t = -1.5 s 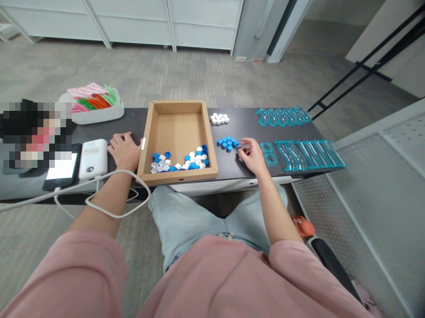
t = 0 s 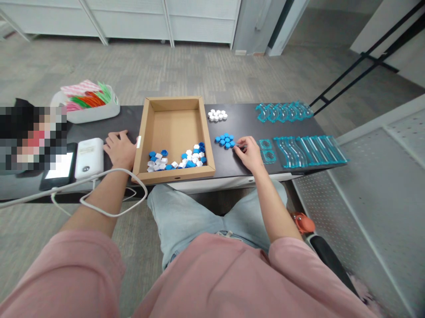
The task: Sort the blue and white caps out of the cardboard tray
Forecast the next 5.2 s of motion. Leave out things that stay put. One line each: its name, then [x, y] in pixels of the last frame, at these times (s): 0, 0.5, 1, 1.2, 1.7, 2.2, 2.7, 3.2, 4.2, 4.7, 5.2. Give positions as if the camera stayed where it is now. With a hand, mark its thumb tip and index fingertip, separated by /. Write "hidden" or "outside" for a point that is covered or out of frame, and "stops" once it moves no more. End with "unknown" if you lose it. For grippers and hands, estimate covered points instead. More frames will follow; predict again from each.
white cap: hidden hidden hidden hidden hidden [163, 146] [173, 125] [234, 107] [225, 119] hidden hidden
white cap: hidden hidden hidden hidden hidden hidden [176, 143] [176, 143] [176, 143] [176, 143] [190, 124]
right hand: [234, 147]/[237, 144] [179, 158]/[173, 152] [162, 161]/[154, 153] [165, 167]/[159, 162] [171, 152]/[167, 147] [164, 147]/[159, 147] [172, 126]/[170, 125] [229, 109]/[233, 105] [224, 116]/[220, 107] [182, 129]/[179, 127] [187, 128]/[187, 124]

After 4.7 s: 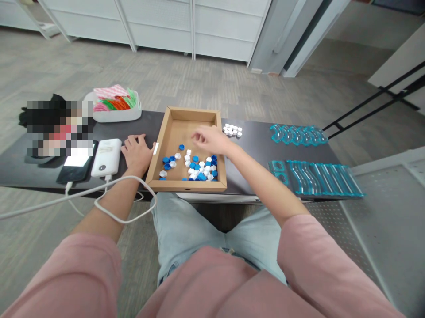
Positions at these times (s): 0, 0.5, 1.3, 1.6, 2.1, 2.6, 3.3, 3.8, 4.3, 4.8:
white cap: [189, 152] [205, 136] [242, 133] hidden hidden hidden hidden hidden hidden hidden
white cap: [187, 158] [187, 158] [187, 158] [187, 158] [185, 160] [220, 129] [239, 136] hidden hidden hidden
white cap: [187, 163] [187, 163] [187, 163] [187, 163] [187, 163] [187, 163] [187, 163] [182, 166] [240, 129] [246, 132]
right hand: [197, 140]/[194, 138] [202, 140]/[202, 135] [244, 137]/[243, 127] [209, 141]/[204, 137] [187, 162]/[182, 165] [219, 134]/[219, 132] [237, 138]/[237, 127] [182, 170]/[180, 171] [236, 129]/[239, 128] [249, 132]/[252, 129]

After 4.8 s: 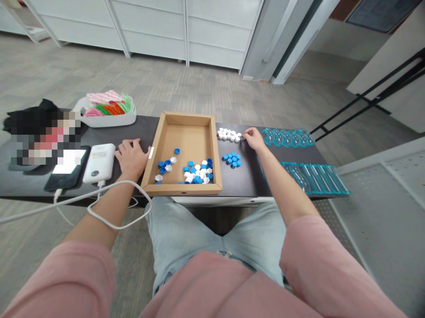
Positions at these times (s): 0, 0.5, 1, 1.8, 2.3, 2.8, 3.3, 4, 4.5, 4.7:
blue cap: [191, 163] [191, 163] [228, 143] [244, 163] [244, 163] hidden hidden hidden hidden hidden
blue cap: hidden hidden [182, 170] [182, 170] [187, 166] [231, 151] [249, 153] [242, 158] hidden hidden
blue cap: hidden hidden hidden hidden hidden [208, 162] [208, 162] [208, 162] [202, 165] [199, 166]
right hand: [243, 136]/[245, 133] [194, 164]/[189, 164] [227, 147]/[225, 143] [207, 166]/[201, 165] [189, 168]/[186, 168] [226, 157]/[235, 150] [245, 159]/[246, 152] [245, 167]/[236, 151] [204, 162]/[202, 163] [201, 166]/[198, 167]

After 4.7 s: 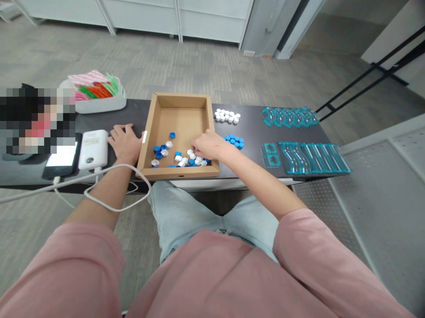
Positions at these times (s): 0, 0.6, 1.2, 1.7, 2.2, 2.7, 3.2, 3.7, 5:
blue cap: [196, 149] [222, 129] [245, 142] hidden hidden hidden hidden hidden hidden
blue cap: hidden [207, 144] [207, 144] [207, 144] [201, 145] [201, 129] [246, 127] [241, 136] hidden
right hand: [198, 149]/[195, 151] [221, 134]/[216, 131] [248, 144]/[243, 140] [216, 142]/[210, 141] [200, 145]/[199, 145] [202, 131]/[196, 129] [242, 130]/[245, 126] [241, 135]/[243, 131] [246, 150]/[242, 148]

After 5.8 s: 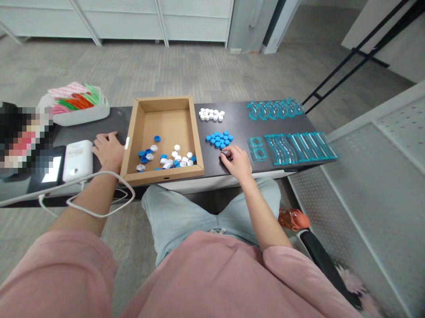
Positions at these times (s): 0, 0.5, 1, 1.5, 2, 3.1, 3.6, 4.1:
cardboard tray: [163, 140] [163, 140] [163, 140] [163, 140] [164, 140] [146, 141] [154, 146] [166, 148]
left hand: [120, 138]/[114, 135] [107, 135]/[97, 126] [178, 150]/[178, 145] [172, 140]/[177, 139] [123, 156]/[123, 153] [102, 149]/[98, 149] [110, 158]/[112, 155] [122, 156]/[123, 154]

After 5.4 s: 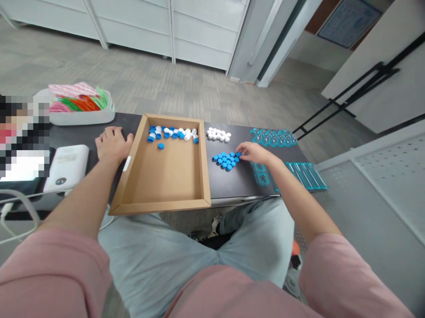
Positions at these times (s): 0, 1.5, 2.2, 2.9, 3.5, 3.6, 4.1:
white cap: hidden hidden [187, 137] [181, 142] [232, 137] [231, 139] hidden
right hand: [242, 158]/[236, 154] [224, 164]/[218, 160] [193, 135]/[190, 134] [182, 144]/[180, 140] [235, 141]/[233, 133] [237, 138]/[234, 130] [191, 134]/[189, 132]

